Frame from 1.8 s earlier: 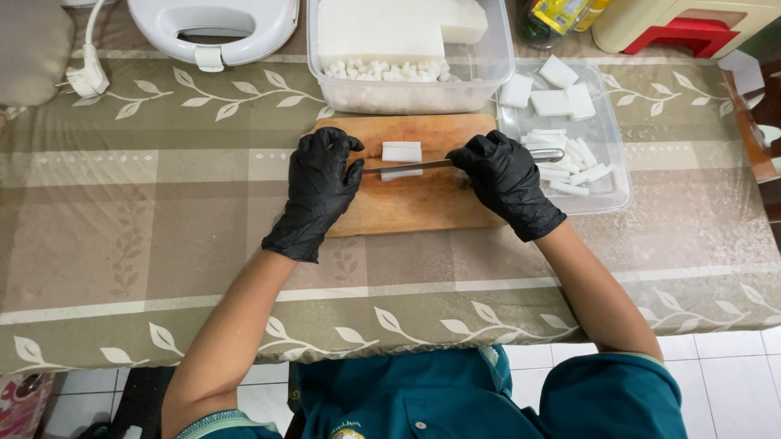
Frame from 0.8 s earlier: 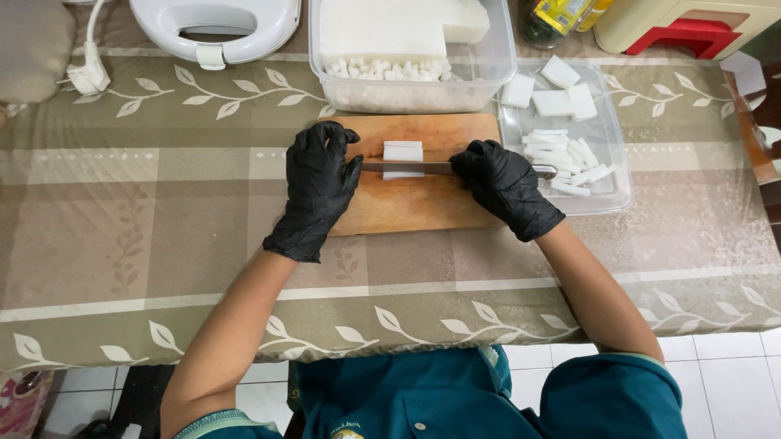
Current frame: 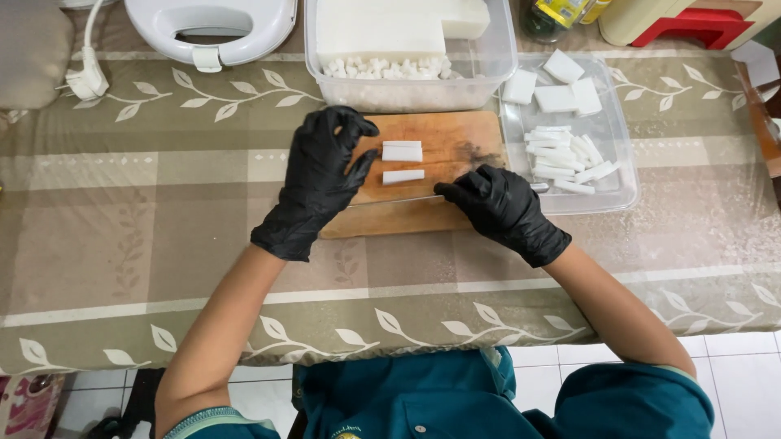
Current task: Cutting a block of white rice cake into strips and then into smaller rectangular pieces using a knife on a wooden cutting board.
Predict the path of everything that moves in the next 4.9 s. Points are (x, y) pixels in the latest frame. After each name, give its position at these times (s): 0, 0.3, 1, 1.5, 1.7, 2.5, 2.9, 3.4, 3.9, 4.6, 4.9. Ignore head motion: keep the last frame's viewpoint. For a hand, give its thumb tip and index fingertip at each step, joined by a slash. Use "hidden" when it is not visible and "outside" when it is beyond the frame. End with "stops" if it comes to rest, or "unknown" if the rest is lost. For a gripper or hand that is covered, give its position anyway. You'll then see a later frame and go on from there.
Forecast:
white rice cake strip: (403, 174) (403, 174) (410, 173) (411, 162) (411, 160) (411, 142) (429, 137) (521, 123) (617, 105) (587, 133) hidden
white rice cake strip: (403, 179) (403, 179) (410, 177) (412, 168) (411, 165) (409, 150) (418, 154) (500, 139) (565, 132) (567, 128) hidden
left hand: (371, 152)/(373, 131) (400, 186)/(396, 163) (407, 181)/(400, 158) (411, 159)/(402, 147) (411, 154)/(403, 147) (425, 143)/(413, 137) (430, 161)/(430, 128) (508, 144)/(502, 131) (571, 137)/(573, 126) (552, 136)/(555, 127) (454, 126)/(457, 117)
right hand: (454, 194)/(442, 186) (450, 201)/(434, 186) (438, 202)/(432, 185) (426, 198)/(432, 183) (424, 202)/(431, 186) (418, 159)/(417, 144) (435, 150)/(432, 139) (514, 138)/(517, 126) (607, 115)/(613, 110) (603, 133)/(605, 128) (555, 130)/(558, 112)

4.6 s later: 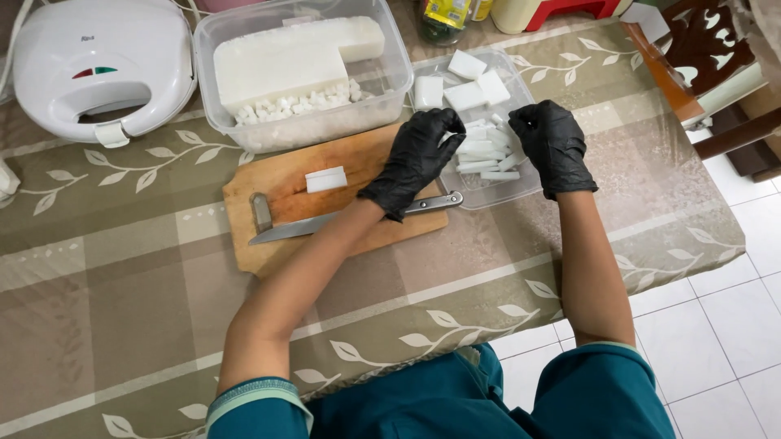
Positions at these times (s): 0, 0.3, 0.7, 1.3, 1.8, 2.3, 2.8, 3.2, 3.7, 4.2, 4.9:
white rice cake strip: (325, 173) (325, 173) (325, 173) (315, 178) (318, 182) (316, 179) (388, 143) (500, 117) (508, 127) hidden hidden
white rice cake strip: (326, 183) (326, 183) (326, 183) (315, 187) (317, 188) (327, 189) (331, 186) (340, 179) (457, 138) (507, 127) hidden
left hand: (462, 136)/(462, 127) (361, 149)/(361, 139) (323, 192)/(316, 165) (330, 184)/(313, 164) (333, 186)/(316, 169) (335, 186)/(318, 164) (333, 187)/(324, 166) (337, 185)/(336, 169) (459, 152)/(458, 134) (500, 137)/(502, 121) (461, 119)/(461, 102)
right hand: (515, 121)/(517, 115) (463, 130)/(459, 113) (345, 185)/(330, 160) (329, 191)/(325, 166) (324, 194)/(322, 168) (324, 183)/(322, 164) (401, 149)/(399, 128) (509, 119)/(506, 107) (513, 137)/(514, 119) (512, 135)/(514, 120) (513, 117)/(519, 110)

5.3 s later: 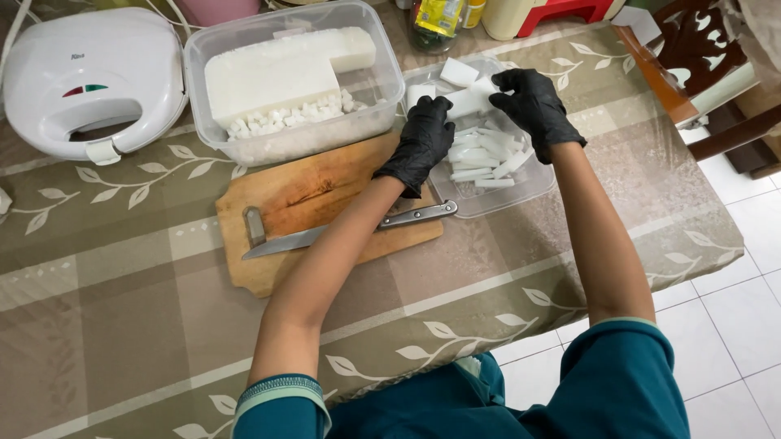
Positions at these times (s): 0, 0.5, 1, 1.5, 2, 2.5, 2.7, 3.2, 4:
kitchen knife with riveted handle: (348, 230) (348, 230) (348, 230) (348, 230) (348, 230) (348, 230) (348, 230) (348, 230) (353, 193)
flat rectangular white rice cake slab: (459, 73) (456, 73) (452, 68) (453, 85) (339, 187) (313, 204) (314, 208) stops
left hand: (451, 122)/(448, 105) (448, 123)/(443, 107) (447, 126)/(443, 110) (421, 151)/(429, 128) (284, 197)/(287, 173) (291, 210)/(281, 190) (301, 212)/(287, 192) (296, 215)/(294, 197) (311, 237)/(307, 219)
right hand: (491, 95)/(495, 80) (458, 87)/(456, 60) (461, 75)/(459, 69) (460, 77)/(463, 78) (347, 181)/(346, 174) (324, 201)/(327, 186) (330, 206)/(332, 190) (353, 232)/(342, 209) (383, 195)/(364, 186)

